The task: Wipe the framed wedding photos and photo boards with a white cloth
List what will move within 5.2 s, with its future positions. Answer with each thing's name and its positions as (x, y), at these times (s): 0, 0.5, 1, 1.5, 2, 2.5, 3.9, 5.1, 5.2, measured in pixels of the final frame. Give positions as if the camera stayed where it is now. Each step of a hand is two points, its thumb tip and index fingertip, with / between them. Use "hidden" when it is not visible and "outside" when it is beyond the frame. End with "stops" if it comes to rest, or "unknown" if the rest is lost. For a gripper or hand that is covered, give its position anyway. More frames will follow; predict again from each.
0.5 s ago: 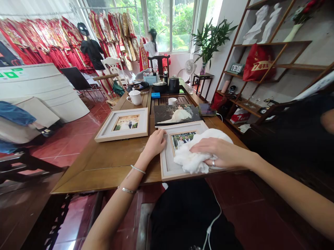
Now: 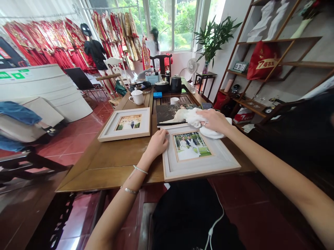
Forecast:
white cloth: (206, 124) (216, 152) (218, 145) (206, 132) (216, 160) (205, 130) (204, 131) (211, 140) (205, 135)
right hand: (202, 122)/(196, 114) (210, 153)/(198, 146) (209, 142)/(199, 134) (197, 129)/(190, 122) (208, 165)/(195, 158) (196, 126)/(190, 120) (194, 127)/(184, 120) (199, 136)/(187, 130) (193, 131)/(184, 122)

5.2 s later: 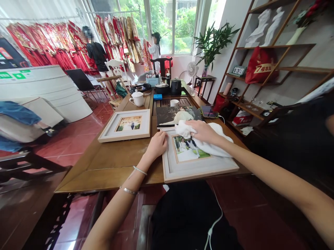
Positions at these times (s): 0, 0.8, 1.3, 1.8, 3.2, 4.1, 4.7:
white cloth: (205, 137) (191, 156) (218, 149) (196, 136) (194, 134) (188, 153) (197, 158)
right hand: (193, 133)/(184, 124) (191, 169)/(173, 169) (209, 150)/(195, 148) (185, 138)/(174, 135) (183, 136)/(174, 129) (179, 157)/(169, 156) (206, 168)/(191, 155)

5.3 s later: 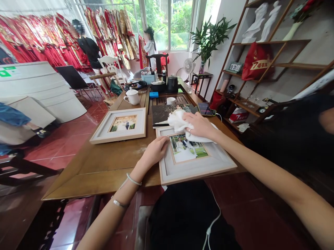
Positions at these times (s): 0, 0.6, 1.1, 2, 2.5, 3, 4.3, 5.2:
white cloth: (189, 126) (198, 145) (199, 131) (203, 144) (212, 132) (224, 139) (196, 142) (196, 171)
right hand: (186, 128)/(182, 121) (198, 146)/(187, 143) (200, 134)/(191, 130) (200, 143)/(190, 137) (211, 128)/(207, 117) (219, 133)/(212, 123) (194, 143)/(190, 136) (207, 176)/(190, 177)

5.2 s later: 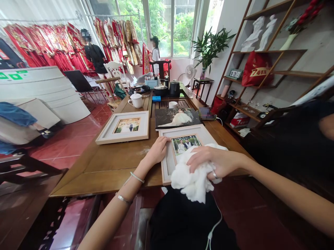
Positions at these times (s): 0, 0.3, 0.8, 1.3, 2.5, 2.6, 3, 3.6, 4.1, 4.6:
white cloth: (197, 172) (200, 152) (182, 138) (190, 144) (200, 140) (195, 139) (190, 155) (206, 145) (205, 129) (208, 158)
left hand: (163, 146)/(172, 143) (164, 146)/(173, 144) (165, 145)/(172, 144) (163, 142)/(170, 144) (164, 140)/(167, 135) (163, 139)/(167, 136) (165, 141)/(168, 137) stops
right hand: (208, 176)/(192, 177) (200, 157)/(189, 151) (175, 138)/(166, 128) (184, 144)/(175, 137) (191, 140)/(184, 133) (183, 138)/(176, 131) (187, 160)/(174, 154) (205, 148)/(193, 141) (198, 130)/(190, 124) (208, 163)/(191, 156)

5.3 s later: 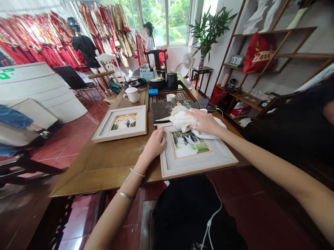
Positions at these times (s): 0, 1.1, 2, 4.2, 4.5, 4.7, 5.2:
white cloth: (196, 123) (196, 131) (209, 161) (225, 142) (225, 142) (232, 139) (226, 134)
framed wedding photo with green garden: (191, 144) (191, 145) (188, 144) (120, 116) stops
left hand: (163, 138)/(167, 133) (162, 137)/(167, 134) (165, 138)/(164, 134) (103, 117)/(103, 118) (105, 117)/(100, 119) (105, 117)/(101, 119) (105, 108)/(108, 107)
right hand: (188, 125)/(185, 111) (191, 136)/(181, 126) (218, 163)/(196, 161) (225, 145)/(219, 134) (224, 144)/(219, 133) (222, 141)/(216, 132) (213, 112)/(208, 113)

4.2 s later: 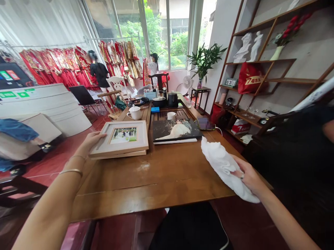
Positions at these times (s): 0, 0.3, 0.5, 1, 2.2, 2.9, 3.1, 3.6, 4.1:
white cloth: (225, 167) (226, 166) (232, 163) (226, 157) (226, 157) (229, 143) (235, 143) (207, 168) (209, 168)
dark wedding photo board: (177, 130) (177, 130) (177, 130) (177, 130) (182, 125) (171, 180) (180, 177) (187, 171) (186, 167)
left hand: (107, 135)/(106, 136) (108, 135)/(103, 137) (108, 135)/(104, 137) (110, 127)/(112, 126) (154, 127)/(153, 127) (138, 185)/(136, 181) (149, 178)/(146, 176) (160, 171)/(156, 170) (159, 170)/(155, 168)
right hand: (227, 168)/(220, 156) (226, 167)/(220, 155) (224, 164)/(217, 153) (212, 132)/(208, 133) (213, 124)/(212, 122) (234, 151)/(238, 145) (244, 152)/(244, 149) (213, 181)/(211, 165) (203, 171)/(199, 155)

